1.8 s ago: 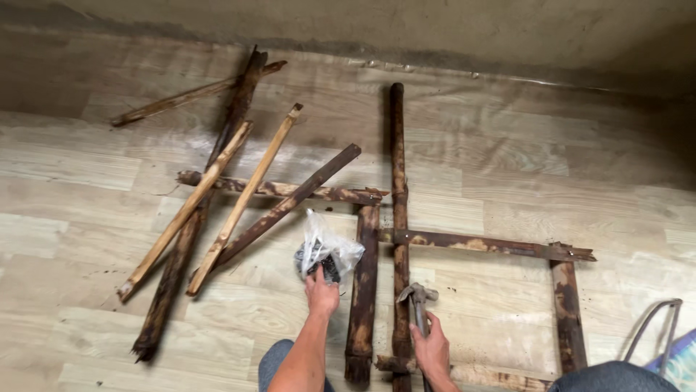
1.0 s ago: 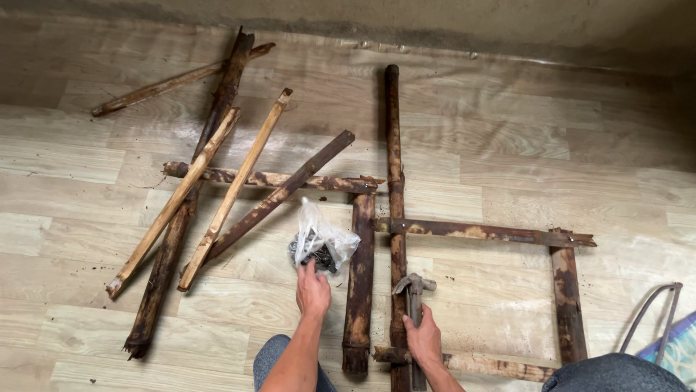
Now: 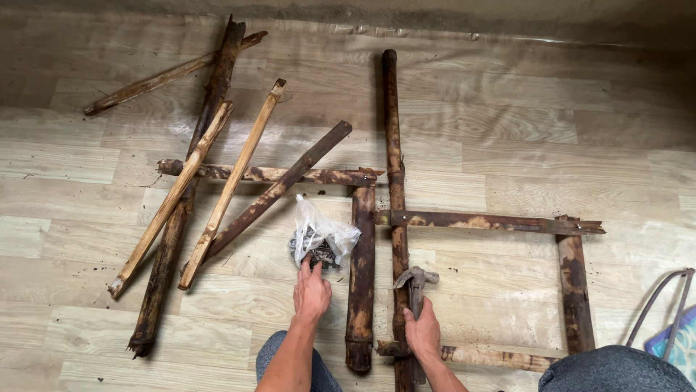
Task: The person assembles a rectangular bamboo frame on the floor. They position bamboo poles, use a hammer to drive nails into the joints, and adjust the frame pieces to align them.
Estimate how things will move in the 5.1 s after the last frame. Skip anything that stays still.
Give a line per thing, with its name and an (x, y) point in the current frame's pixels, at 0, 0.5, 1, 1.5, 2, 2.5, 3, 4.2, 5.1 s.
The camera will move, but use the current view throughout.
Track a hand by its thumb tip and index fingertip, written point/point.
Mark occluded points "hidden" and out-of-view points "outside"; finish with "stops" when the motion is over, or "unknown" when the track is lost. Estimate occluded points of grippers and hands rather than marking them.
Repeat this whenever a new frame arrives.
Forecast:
claw hammer: (416, 298) (417, 301) (416, 299) (415, 298) (414, 302) (414, 298) (430, 289) (506, 325) (552, 381)
small metal nail: hidden hidden hidden hidden (309, 260) (314, 267) (360, 293) (385, 281) (440, 330)
left hand: (321, 283)/(317, 262) (320, 281)/(314, 260) (322, 282)/(322, 260) (326, 286)/(316, 257) (317, 260)/(313, 254) (318, 268)/(316, 263) (363, 289)/(364, 291) (394, 284)/(393, 274) (447, 330)/(445, 329)
right hand: (407, 312)/(422, 300) (408, 312)/(425, 299) (407, 312)/(423, 299) (407, 310)/(425, 298) (403, 314)/(420, 300) (406, 304)/(422, 292) (419, 296)/(420, 296) (495, 317)/(492, 306) (546, 363)/(541, 367)

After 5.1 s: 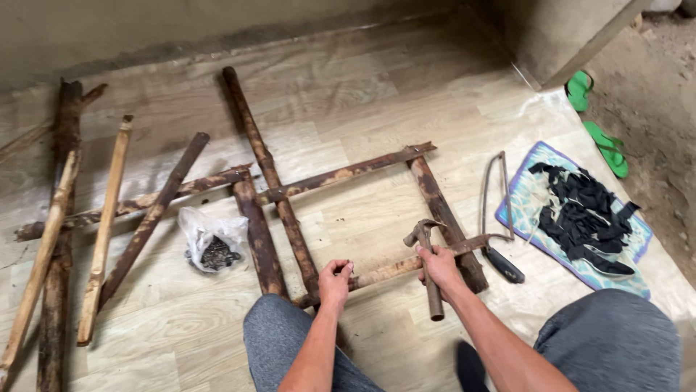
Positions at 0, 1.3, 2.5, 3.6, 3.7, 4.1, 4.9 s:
claw hammer: (428, 259) (480, 251) (506, 244) (504, 245) (501, 247) (512, 246) (507, 245)
small metal nail: (346, 268) (450, 253) (471, 241) stops
left hand: (350, 265)/(350, 265) (452, 250)/(446, 248) (470, 243)/(469, 240) stops
right hand: (419, 248)/(419, 254) (465, 246)/(465, 246) (500, 247)/(497, 242) (494, 248)/(493, 244) (493, 250)/(493, 246) (503, 249)/(499, 241) (500, 248)/(498, 244)

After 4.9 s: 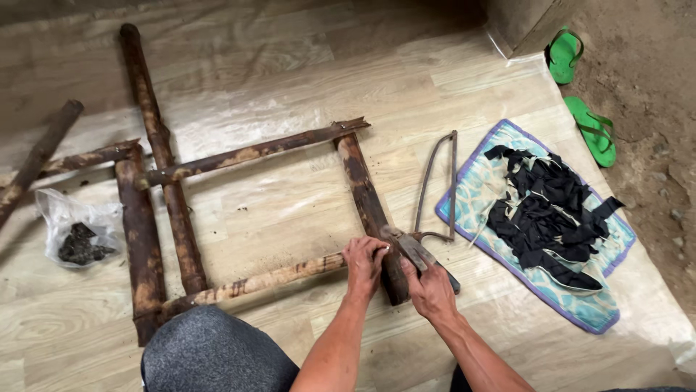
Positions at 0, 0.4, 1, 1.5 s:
left hand: (386, 248)/(383, 245) (385, 252)/(384, 246) (372, 253)/(378, 235) (371, 252)/(377, 233)
right hand: (403, 258)/(411, 252) (400, 262)/(412, 273) (404, 261)/(414, 251) (407, 259)/(416, 251)

